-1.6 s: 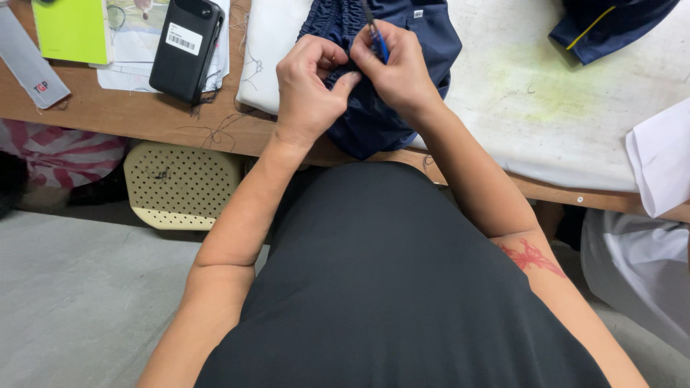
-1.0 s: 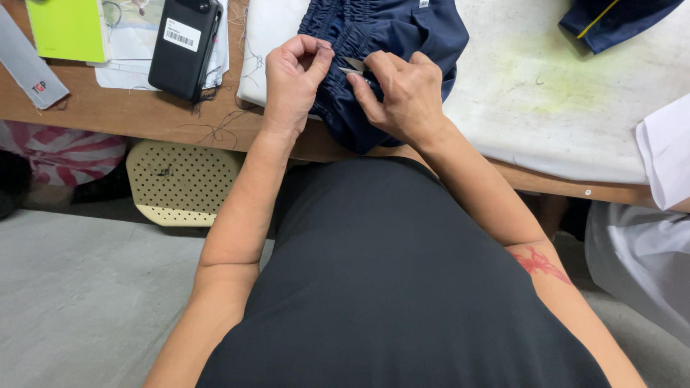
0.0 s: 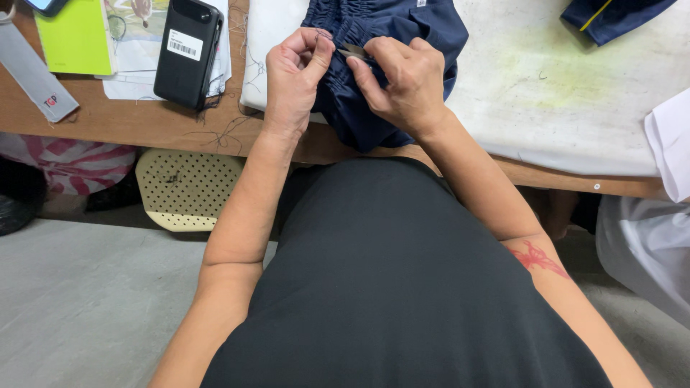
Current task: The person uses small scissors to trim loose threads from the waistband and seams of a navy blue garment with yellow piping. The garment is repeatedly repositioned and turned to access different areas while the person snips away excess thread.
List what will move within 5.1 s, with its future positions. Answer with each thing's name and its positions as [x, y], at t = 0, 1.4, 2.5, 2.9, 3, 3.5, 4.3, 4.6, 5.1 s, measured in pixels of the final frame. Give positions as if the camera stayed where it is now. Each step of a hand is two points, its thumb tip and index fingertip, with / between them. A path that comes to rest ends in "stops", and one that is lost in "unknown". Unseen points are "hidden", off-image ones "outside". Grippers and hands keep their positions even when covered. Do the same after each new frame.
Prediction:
small blue-handled thread scissors: [360, 54] [355, 56] [348, 49] [350, 52] [349, 50] [384, 23] [339, 55] [340, 52] [373, 46]
left hand: [332, 33]/[336, 39] [322, 36]/[318, 42] [326, 32]/[321, 41] [327, 34]/[323, 40] [330, 35]/[325, 40] [306, 21]/[304, 27] [310, 29]/[306, 36] [311, 26]/[308, 35] [285, 21]/[280, 7]
right hand: [348, 55]/[367, 55] [341, 65]/[356, 52] [338, 52]/[358, 59] [339, 56]/[357, 55] [340, 55]/[362, 63] [370, 26]/[386, 33] [333, 63]/[356, 65] [333, 57]/[355, 60] [350, 60]/[357, 58]

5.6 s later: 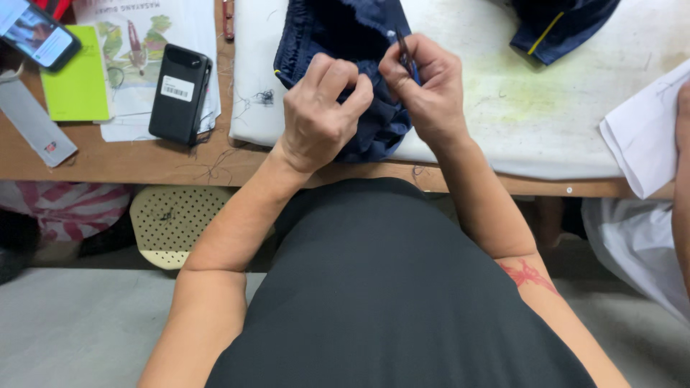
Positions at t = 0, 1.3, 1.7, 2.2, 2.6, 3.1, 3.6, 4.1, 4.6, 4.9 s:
navy pants with yellow piping: [347, 65] [343, 70] [346, 70] [352, 69] [355, 69] [367, 76] [358, 70] stops
small blue-handled thread scissors: [406, 56] [416, 102] [405, 98] [418, 104] [416, 94] [442, 69] [445, 77] [442, 113] [440, 111] [436, 107]
left hand: [358, 84]/[363, 79] [385, 76]/[381, 84] [391, 81]/[386, 88] [381, 77]/[390, 75] [385, 77]/[395, 77] [369, 62]/[362, 73] [415, 113]/[414, 79] stops
right hand: [383, 58]/[389, 65] [404, 101]/[423, 103] [393, 98]/[416, 105] [405, 97]/[424, 99] [407, 83]/[422, 93] [427, 68]/[425, 82] [428, 75]/[423, 87] [431, 110]/[446, 108] [427, 109]/[437, 111] [426, 103]/[433, 107]

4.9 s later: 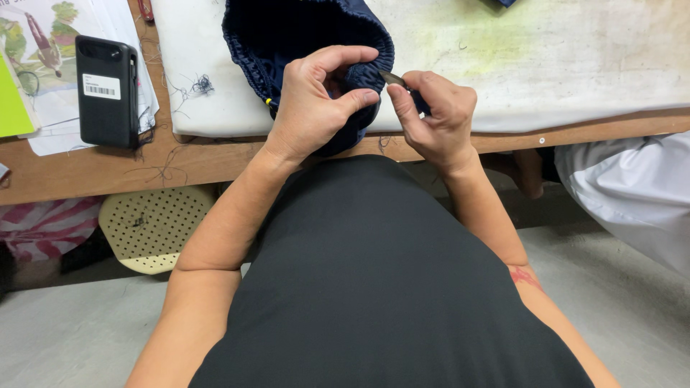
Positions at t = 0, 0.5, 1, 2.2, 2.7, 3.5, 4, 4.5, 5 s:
navy pants with yellow piping: [308, 54] [310, 55] [320, 60] [404, 8] [342, 73] [324, 71] [332, 67] [331, 68] [331, 72]
small blue-handled thread scissors: [402, 86] [418, 59] [404, 56] hidden [432, 24] [403, 106] [415, 4] [394, 79] [397, 89]
left hand: [377, 95]/[376, 55] [375, 88]/[372, 59] [336, 36]/[334, 49] [295, 73]/[273, 67] [244, 139]/[215, 116] [355, 95]/[382, 53] [363, 69]/[356, 57] [352, 50]/[346, 60] [358, 44]/[354, 56]
right hand: [390, 83]/[399, 86] [405, 65]/[401, 68] [382, 45]/[390, 56] unknown

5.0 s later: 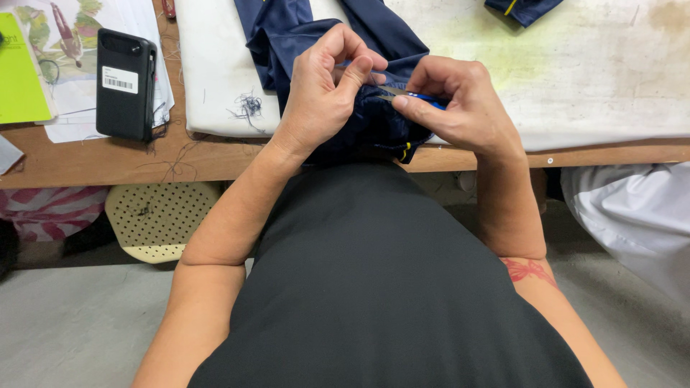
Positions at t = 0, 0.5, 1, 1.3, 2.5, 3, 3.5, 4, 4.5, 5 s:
small blue-handled thread scissors: [410, 97] [404, 86] [413, 72] [489, 141] [409, 114] [414, 119] [426, 70] [419, 87] [379, 109] [374, 99]
left hand: [376, 50]/[371, 61] [365, 43]/[362, 57] [378, 117]/[368, 71] [369, 124]/[379, 81] [364, 121]/[398, 87] [363, 124]/[401, 86] [375, 130]/[388, 83] [368, 110]/[363, 106] [353, 88]/[339, 97] [350, 92]/[337, 103]
right hand: [401, 102]/[416, 101] [406, 95]/[414, 97] [387, 94]/[400, 95] [462, 146]/[450, 132] [398, 118]/[421, 117] [408, 115]/[424, 110] [389, 83]/[394, 97] [385, 92]/[399, 91] [374, 108]/[398, 110] [375, 94]/[395, 100]

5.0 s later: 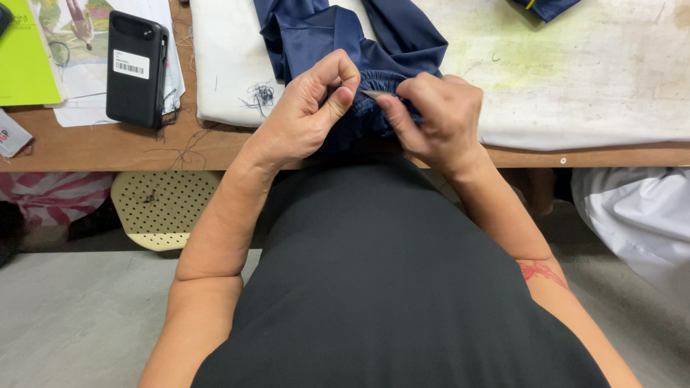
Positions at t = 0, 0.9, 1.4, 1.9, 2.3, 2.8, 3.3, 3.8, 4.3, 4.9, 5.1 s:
small blue-handled thread scissors: [382, 97] [448, 62] [459, 36] [384, 93] [382, 105] [385, 111] [404, 107] [386, 100] [380, 106] [381, 108] [395, 106]
left hand: [357, 89]/[344, 100] [354, 90]/[348, 45] [380, 111]/[355, 52] [361, 130]/[362, 74] [354, 112]/[324, 33] [361, 117]/[343, 37] [361, 113]/[346, 49] [363, 104]/[343, 50] [369, 106]/[346, 50] [370, 109]/[356, 54] [367, 108]/[357, 57]
right hand: [383, 91]/[403, 98] [404, 66]/[412, 54] [424, 53]/[425, 64] [378, 91]/[378, 90] [382, 104]/[394, 107] [379, 115]/[396, 113] [390, 108]/[407, 109] [386, 101]/[401, 107] [371, 110]/[390, 107] [372, 113]/[392, 110] [385, 109]/[407, 108]

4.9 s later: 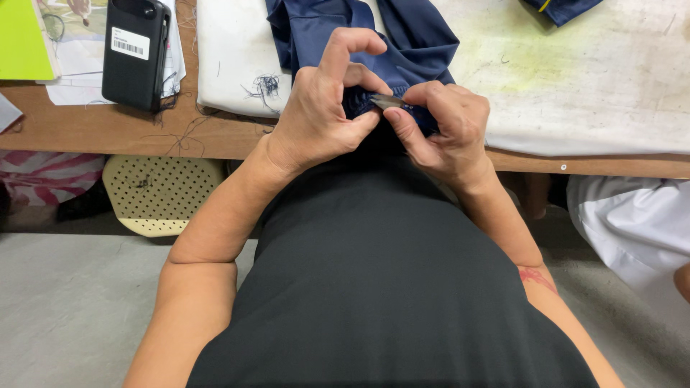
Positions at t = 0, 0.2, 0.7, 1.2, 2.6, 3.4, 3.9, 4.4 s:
small blue-handled thread scissors: [395, 103] [409, 102] [429, 82] [438, 55] [400, 108] [406, 99] [451, 66] [431, 78]
left hand: [383, 105]/[374, 46] [380, 103]/[375, 49] [378, 97]/[373, 43] [363, 101]/[358, 37] [375, 102]/[368, 43] [380, 98]/[367, 48] [370, 85]/[352, 45] [335, 89]/[328, 50]
right hand: [385, 108]/[406, 106] [398, 105]/[421, 105] [420, 87]/[430, 95] [412, 75]/[409, 83] [384, 115]/[410, 105] [397, 97]/[417, 96] [437, 82]/[435, 82] [402, 99]/[411, 96]

